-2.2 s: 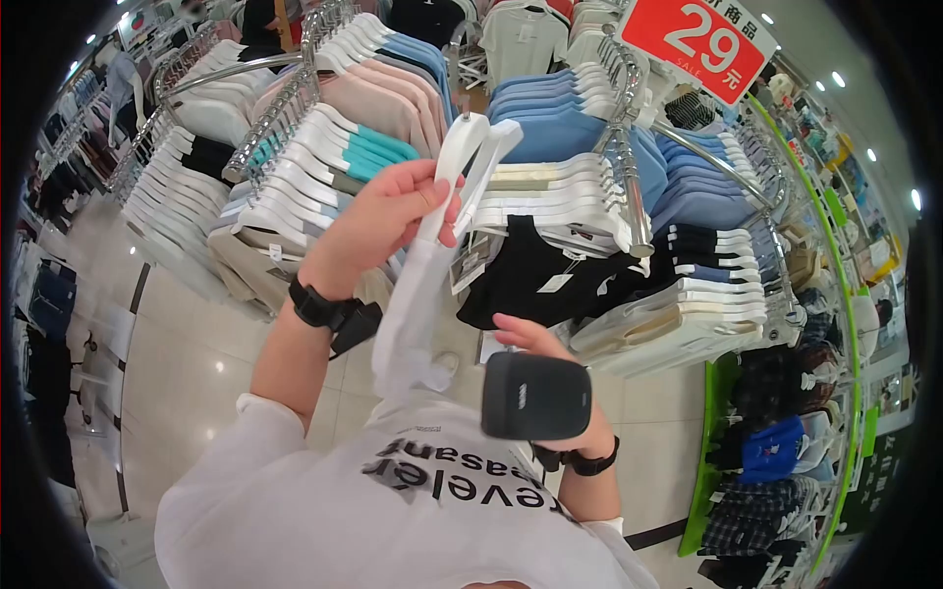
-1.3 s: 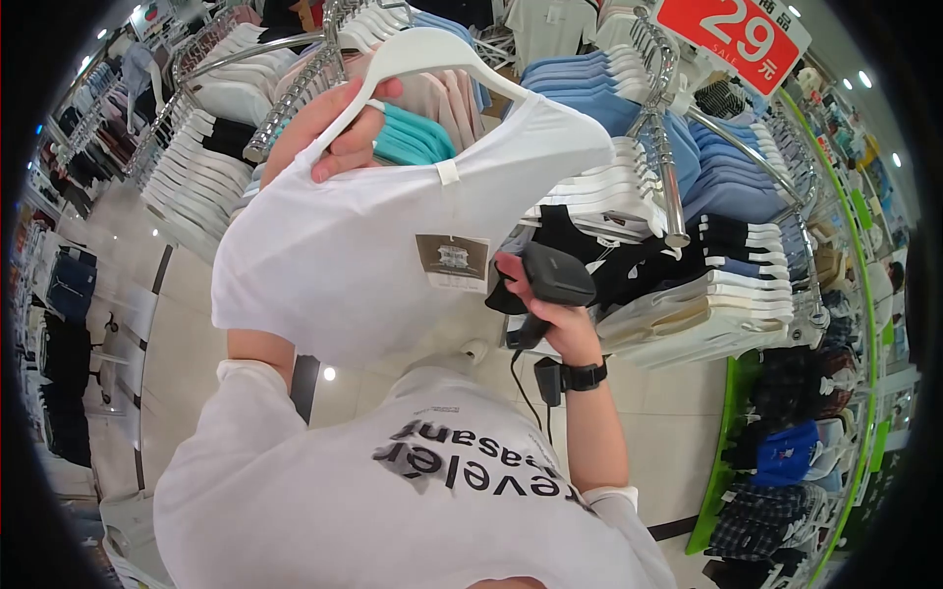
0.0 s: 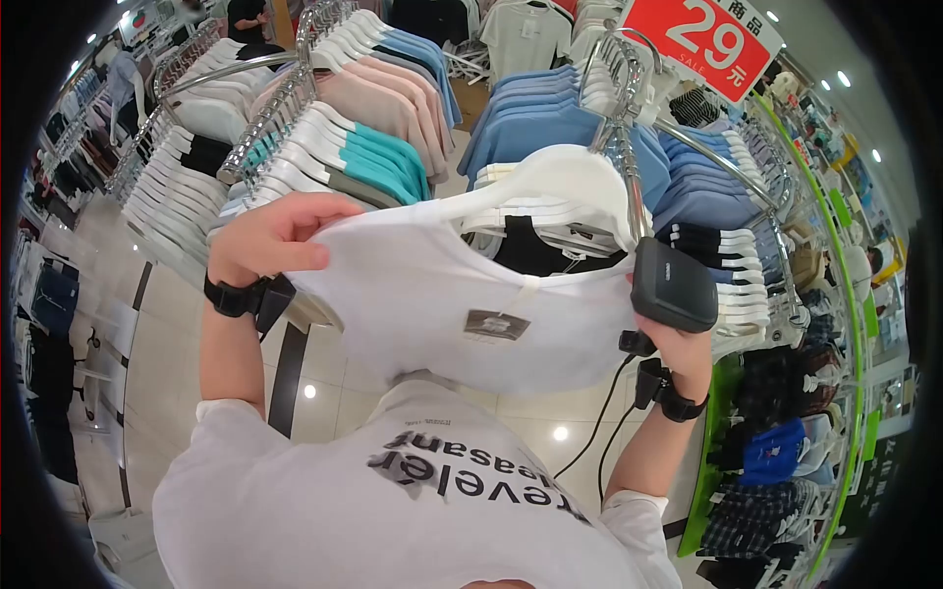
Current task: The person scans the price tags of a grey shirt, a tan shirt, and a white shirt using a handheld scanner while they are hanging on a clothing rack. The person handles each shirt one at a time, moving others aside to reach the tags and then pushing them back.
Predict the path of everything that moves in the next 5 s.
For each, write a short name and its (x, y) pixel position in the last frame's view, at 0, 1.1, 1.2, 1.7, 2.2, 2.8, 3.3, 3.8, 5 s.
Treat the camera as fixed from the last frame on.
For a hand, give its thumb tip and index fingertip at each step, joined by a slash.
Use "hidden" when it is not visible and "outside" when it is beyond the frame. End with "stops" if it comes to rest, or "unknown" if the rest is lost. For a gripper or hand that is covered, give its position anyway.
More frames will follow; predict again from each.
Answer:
white T-shirt on a hanger: (471, 302) (488, 250) (485, 243) (460, 255) (453, 253) (468, 250) (464, 242) (466, 232) (463, 262)
black handheld barcode scanner: (673, 289) (577, 303) (556, 302) (594, 308) (590, 308) (596, 315) (563, 321) (506, 308) (649, 331)
left hand: (322, 252)/(369, 230) (372, 162)/(343, 183) (366, 156)/(335, 178) (351, 148)/(313, 174) (349, 152)/(316, 174) (366, 152)/(327, 178) (367, 153)/(336, 175) (363, 153)/(328, 178) (348, 193)/(323, 205)
right hand: (633, 317)/(642, 275) (548, 331)/(553, 285) (529, 327)/(537, 296) (579, 332)/(577, 289) (573, 330)/(574, 291) (571, 330)/(582, 313) (533, 337)/(542, 320) (486, 323)/(492, 310) (603, 330)/(627, 314)

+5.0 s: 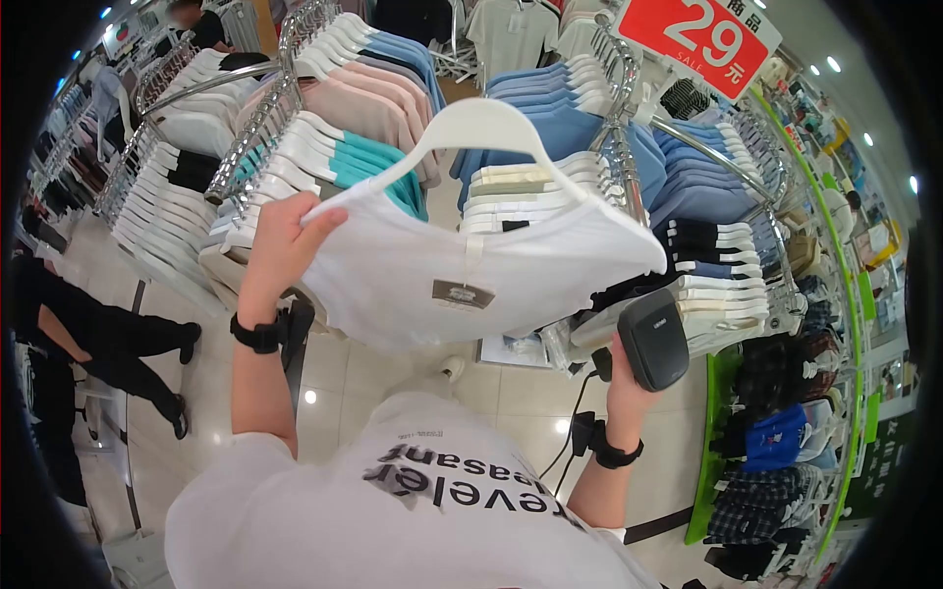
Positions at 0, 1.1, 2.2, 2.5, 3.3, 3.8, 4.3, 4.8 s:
white T-shirt on a hanger: (464, 280) (570, 377) (572, 380) (557, 373) (557, 305) (550, 315) (539, 296) (528, 289)
black handheld barcode scanner: (653, 340) (649, 357) (658, 454) (728, 433) (611, 391) (645, 395) (573, 394) (628, 406)
left hand: (341, 215)/(316, 226) (522, 414)/(517, 381) (563, 337)/(545, 305) (522, 295)/(490, 272) (467, 197)/(425, 204) (457, 188)/(411, 198) (455, 184)/(407, 198) (433, 162)/(386, 176)
right hand: (607, 341)/(631, 323) (608, 369)/(622, 331) (638, 497)/(645, 428) (695, 445)/(703, 397) (580, 413)/(593, 368) (621, 416)/(631, 370) (549, 420)/(556, 375) (606, 429)/(609, 388)

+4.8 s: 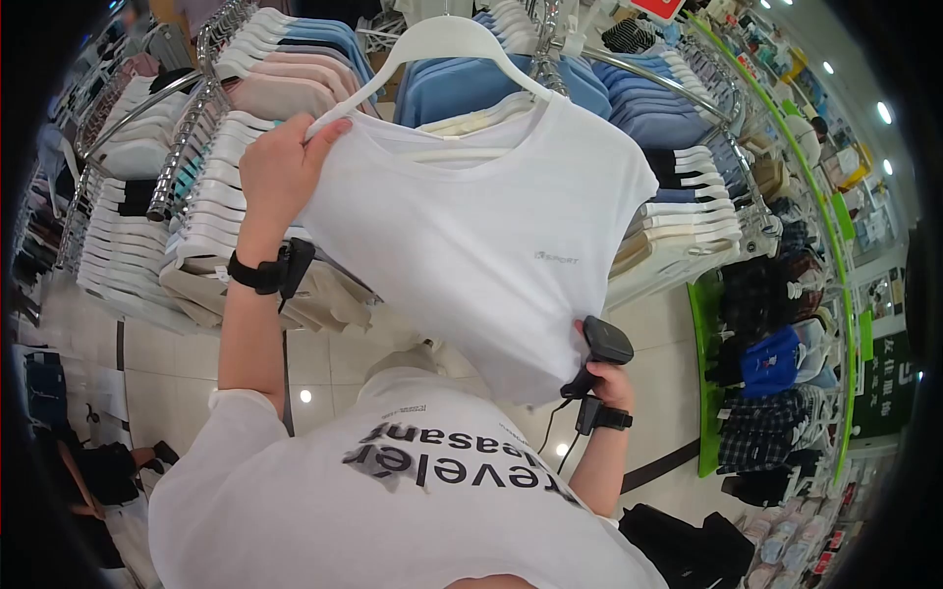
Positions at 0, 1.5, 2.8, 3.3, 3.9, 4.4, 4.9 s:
white T-shirt on a hanger: (471, 236) (534, 273) (509, 252) (511, 226) (512, 225) (508, 230) (505, 235)
black handheld barcode scanner: (606, 343) (648, 349) (640, 283) (647, 290) (633, 281) (624, 265) (625, 241)
left hand: (347, 125)/(306, 150) (468, 245)/(425, 236) (464, 235)/(429, 228) (468, 226)/(437, 220) (443, 225)/(429, 210) (431, 229)/(422, 217) (429, 234)/(419, 221)
right hand: (587, 370)/(584, 328) (620, 366)/(635, 327) (615, 286)/(623, 273) (626, 289)/(631, 277) (609, 284)/(616, 269) (600, 266)/(602, 257) (607, 237)/(607, 235)

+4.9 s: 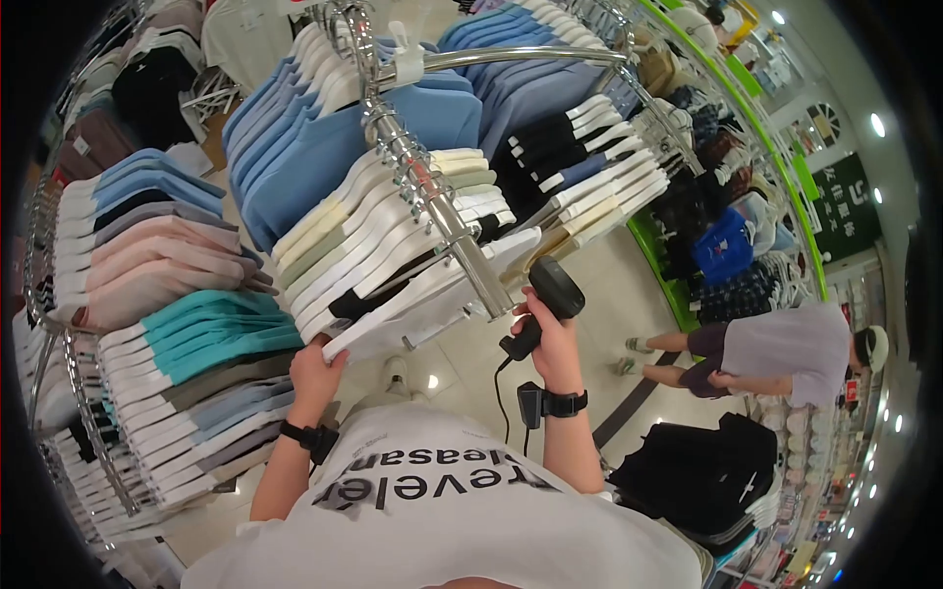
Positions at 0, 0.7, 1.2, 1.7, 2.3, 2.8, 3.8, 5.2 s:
black handheld barcode scanner: (553, 290) (546, 261) (535, 240) (525, 238) (525, 239) (525, 242) (648, 287) (686, 219)
left hand: (346, 355)/(330, 344) (335, 348)/(325, 342) (333, 345)/(323, 339) (336, 347)/(322, 339) (334, 343)/(323, 335) (335, 339)/(326, 334) (333, 344)/(305, 354) (595, 241)/(585, 229)
right hand: (532, 296)/(529, 287) (516, 290)/(528, 280) (509, 274)/(518, 256) (502, 267)/(508, 257) (504, 270)/(510, 254) (504, 270)/(512, 255) (638, 314)/(635, 297) (668, 230)/(671, 227)

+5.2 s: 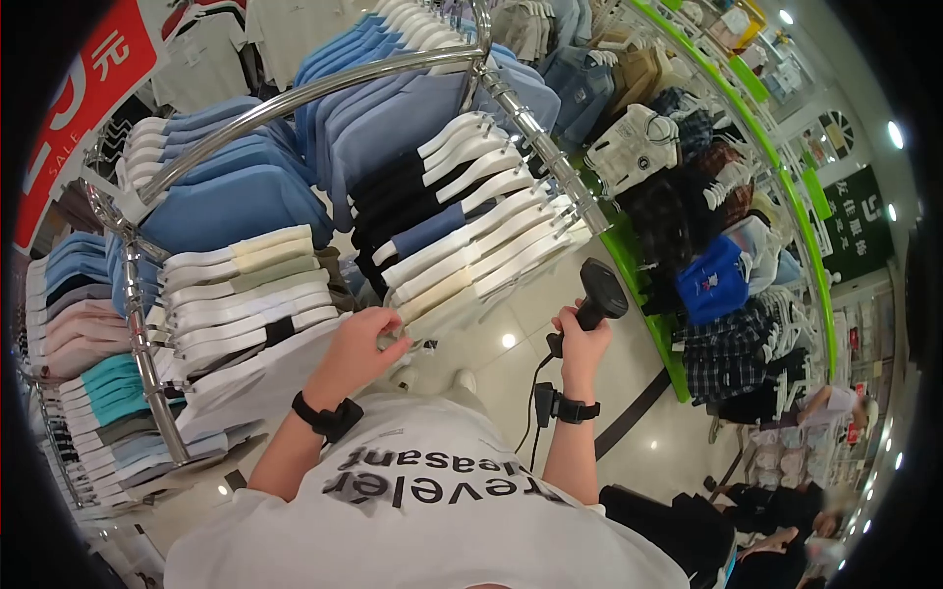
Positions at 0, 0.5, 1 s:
black handheld barcode scanner: (600, 292) (624, 238) (619, 231)
left hand: (408, 344)/(397, 327) (431, 330)/(418, 318) (432, 341)/(419, 331)
right hand: (565, 310)/(575, 302) (603, 262)/(609, 262) (602, 261)/(601, 232)

